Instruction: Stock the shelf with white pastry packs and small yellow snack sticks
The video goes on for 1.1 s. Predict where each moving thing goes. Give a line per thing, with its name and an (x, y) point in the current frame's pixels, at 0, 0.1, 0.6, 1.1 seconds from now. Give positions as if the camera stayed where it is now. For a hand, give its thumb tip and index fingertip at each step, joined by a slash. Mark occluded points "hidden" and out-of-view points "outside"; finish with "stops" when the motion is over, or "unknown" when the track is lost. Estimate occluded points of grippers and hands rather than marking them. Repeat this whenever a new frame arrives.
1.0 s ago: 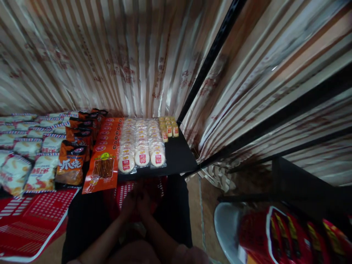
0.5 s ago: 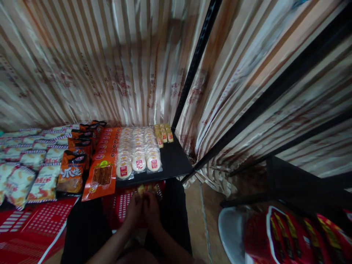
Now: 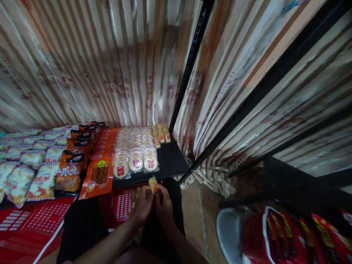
small yellow snack stick pack: (153, 184) (158, 179) (170, 161) (170, 155)
left hand: (152, 190)/(154, 192) (156, 187)/(158, 186) (170, 169)/(170, 165) (170, 161)/(169, 158)
right hand: (159, 193)/(156, 186) (163, 188)/(161, 181) (171, 170)/(173, 161) (172, 164)/(172, 155)

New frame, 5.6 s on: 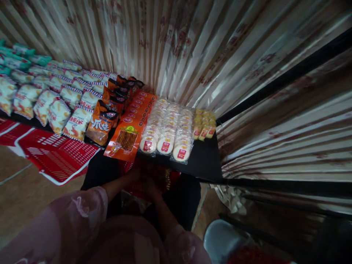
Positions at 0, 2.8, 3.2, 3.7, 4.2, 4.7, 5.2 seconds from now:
small yellow snack stick pack: hidden hidden (158, 177) (171, 179) (195, 173) (203, 169) (208, 161)

